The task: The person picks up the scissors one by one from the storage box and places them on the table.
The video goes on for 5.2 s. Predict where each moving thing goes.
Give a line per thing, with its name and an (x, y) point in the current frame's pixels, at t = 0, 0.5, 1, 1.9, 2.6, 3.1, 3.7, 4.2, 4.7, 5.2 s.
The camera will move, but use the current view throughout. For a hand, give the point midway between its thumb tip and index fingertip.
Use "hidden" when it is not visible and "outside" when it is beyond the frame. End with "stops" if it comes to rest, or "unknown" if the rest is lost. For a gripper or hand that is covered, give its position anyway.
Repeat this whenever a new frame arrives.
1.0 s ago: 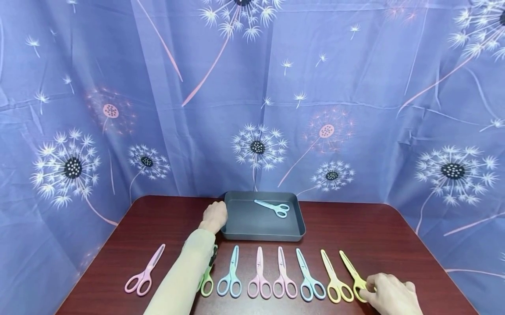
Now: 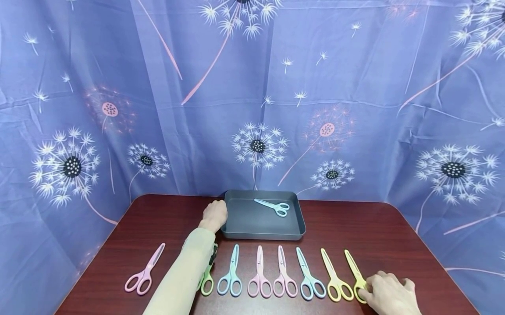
right hand: (368, 294) (368, 294) (367, 291) (347, 247) (316, 214) (295, 203) (283, 204) (284, 208) (284, 210) (283, 212)

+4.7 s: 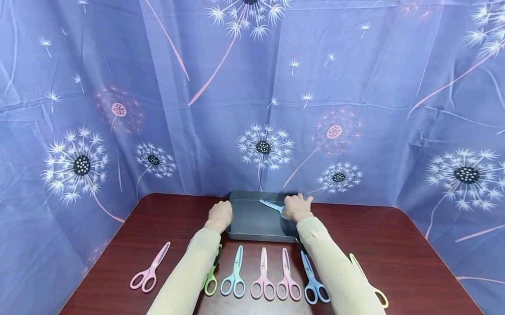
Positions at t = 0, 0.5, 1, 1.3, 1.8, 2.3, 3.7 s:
light blue scissors: (279, 208) (279, 210) (280, 210) (281, 210) (286, 213) (301, 223) (369, 257)
right hand: (289, 212) (289, 214) (289, 214) (291, 215) (299, 220) (315, 231) (381, 271)

